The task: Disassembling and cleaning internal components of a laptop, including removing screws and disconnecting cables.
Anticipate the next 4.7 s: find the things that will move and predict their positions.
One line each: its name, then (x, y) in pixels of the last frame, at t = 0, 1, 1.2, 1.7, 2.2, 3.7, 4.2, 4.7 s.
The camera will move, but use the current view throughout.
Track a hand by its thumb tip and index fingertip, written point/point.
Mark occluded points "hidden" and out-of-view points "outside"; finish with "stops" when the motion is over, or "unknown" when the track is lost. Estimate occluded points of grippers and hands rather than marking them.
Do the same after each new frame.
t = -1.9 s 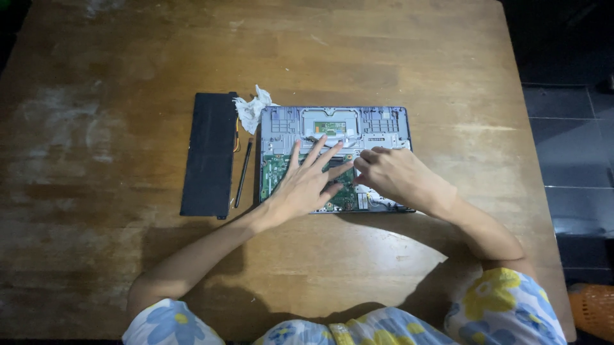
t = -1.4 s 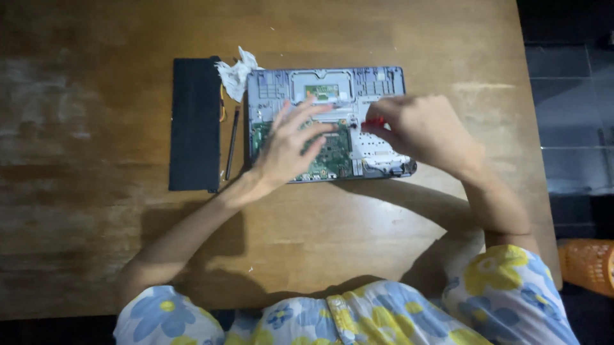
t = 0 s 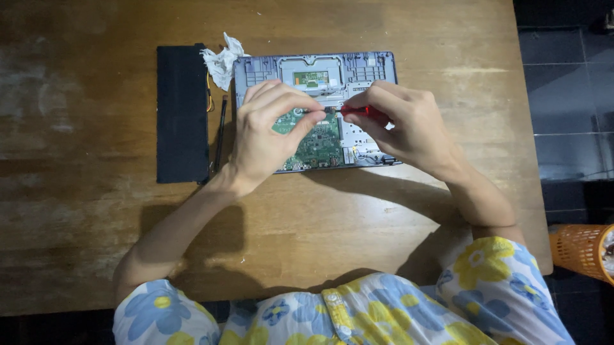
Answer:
red-handled screwdriver: (346, 111) (347, 99) (345, 101) (346, 104) (347, 105) (321, 154) hidden hidden
left hand: (321, 110)/(322, 108) (301, 100)/(305, 99) (302, 101)/(306, 100) (302, 104)/(306, 102) (305, 104)/(308, 103) (311, 164)/(311, 119) stops
right hand: (348, 113)/(348, 109) (348, 103)/(348, 102) (345, 107)/(347, 106) (346, 107)/(348, 109) (349, 109)/(350, 108) (324, 151)/(329, 152) (320, 149)/(342, 145) (323, 158)/(330, 155)

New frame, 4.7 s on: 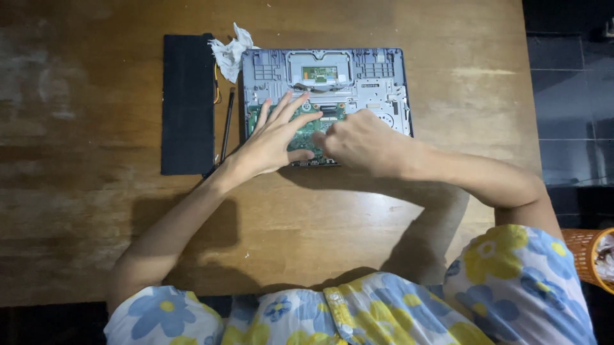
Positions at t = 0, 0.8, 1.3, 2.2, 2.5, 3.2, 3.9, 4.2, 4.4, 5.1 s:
red-handled screwdriver: hidden (338, 145) hidden hidden hidden hidden (337, 134) (342, 110) (342, 114) (334, 119)
left hand: (322, 159)/(321, 115) (321, 158)/(321, 115) (322, 158)/(321, 114) (323, 154)/(321, 114) (307, 137)/(320, 110) (278, 123)/(295, 109) (273, 117)/(288, 87) (295, 110)/(305, 105) (313, 122)/(312, 109) (313, 122)/(312, 116)
right hand: (332, 154)/(339, 151) (344, 141)/(346, 136) (340, 140)/(340, 136) (334, 149)/(336, 148) (333, 136)/(338, 135) (347, 139)/(334, 146) (339, 135)/(350, 130) (342, 100)/(350, 119) (342, 104)/(348, 126) (333, 106)/(340, 129)

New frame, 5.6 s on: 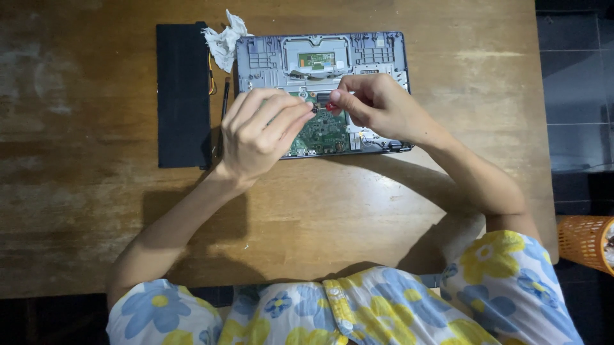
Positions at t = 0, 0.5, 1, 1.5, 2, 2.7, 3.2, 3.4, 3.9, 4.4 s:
red-handled screwdriver: (331, 106) (333, 104) (330, 105) (332, 104) (330, 106) (328, 111) (327, 119) (328, 118) (328, 109) (327, 108)

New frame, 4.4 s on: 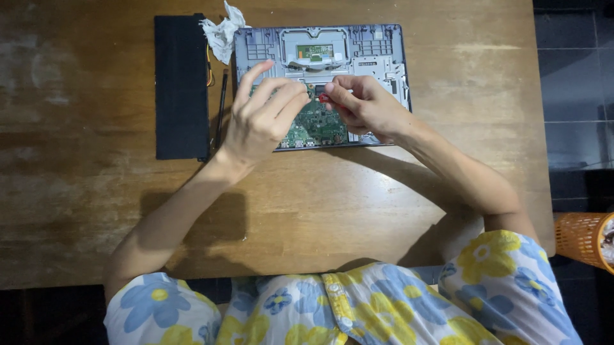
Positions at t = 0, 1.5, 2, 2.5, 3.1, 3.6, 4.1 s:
red-handled screwdriver: (324, 99) (331, 95) (326, 89) (321, 86) (320, 88) (323, 86) (326, 82)
left hand: (306, 90)/(303, 95) (281, 85)/(286, 81) (281, 79)/(288, 80) (275, 81)/(281, 74) (275, 77)/(282, 76) (276, 71)/(279, 70) (276, 73)/(287, 73)
right hand: (327, 85)/(333, 108) (333, 93)/(334, 95) (327, 91)/(333, 92) (324, 90)/(332, 90) (319, 94)/(328, 91) (324, 88)/(326, 87) (327, 86)/(331, 84)

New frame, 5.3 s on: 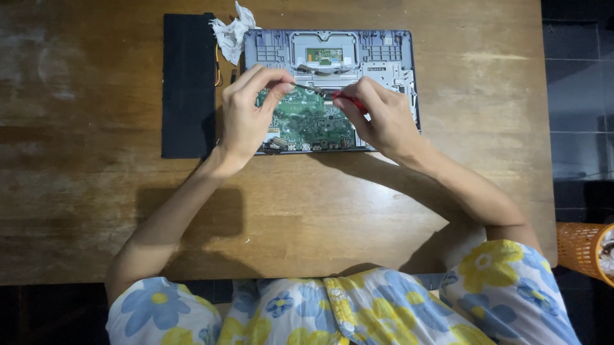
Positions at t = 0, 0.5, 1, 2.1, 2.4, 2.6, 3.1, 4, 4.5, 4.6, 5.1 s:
red-handled screwdriver: (339, 95) (339, 96) (347, 92) (303, 128) (297, 132) hidden hidden hidden hidden hidden hidden
left hand: (290, 82)/(293, 80) (293, 88)/(293, 85) (296, 136)/(289, 116) (278, 164)/(274, 156) (278, 163)/(276, 155) (279, 164)/(275, 156) (283, 164)/(279, 154) (275, 143)/(261, 122) (289, 149)/(266, 126) (287, 156)/(266, 130) (281, 165)/(275, 165)
right hand: (340, 96)/(341, 96) (341, 100)/(350, 100) (345, 91)/(356, 96) (304, 130)/(305, 132) (298, 130)/(299, 131) (295, 134)/(296, 136) (268, 140)/(273, 144) (269, 141)/(276, 143) (274, 142)/(281, 134) (282, 132)/(287, 128) (291, 120)/(295, 123)

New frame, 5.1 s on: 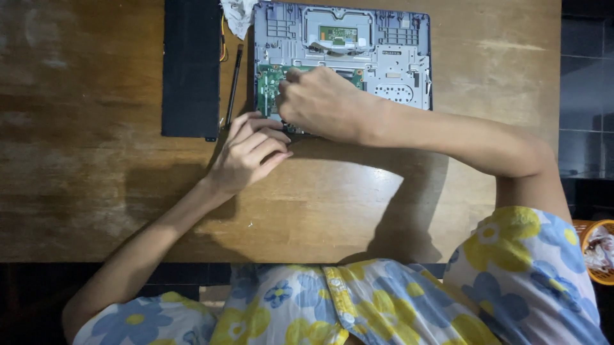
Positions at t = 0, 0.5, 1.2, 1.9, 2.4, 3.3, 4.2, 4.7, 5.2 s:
red-handled screwdriver: hidden hidden hidden hidden hidden (310, 85) (293, 94) (292, 89) (294, 88)
left hand: (290, 151)/(284, 150) (291, 143)/(287, 141) (287, 137)/(280, 137) (289, 135)/(280, 138) (289, 137)/(280, 140) (281, 130)/(269, 127) (271, 124)/(272, 111) (274, 126)/(274, 115) (275, 117)/(274, 110)
right hand: (304, 104)/(307, 107) (317, 106)/(317, 106) (293, 112)/(300, 112) (292, 99)/(314, 111) (284, 105)/(297, 98) (349, 104)/(310, 115) (291, 120)/(291, 118) (290, 118)/(291, 116) (290, 114)/(293, 112)

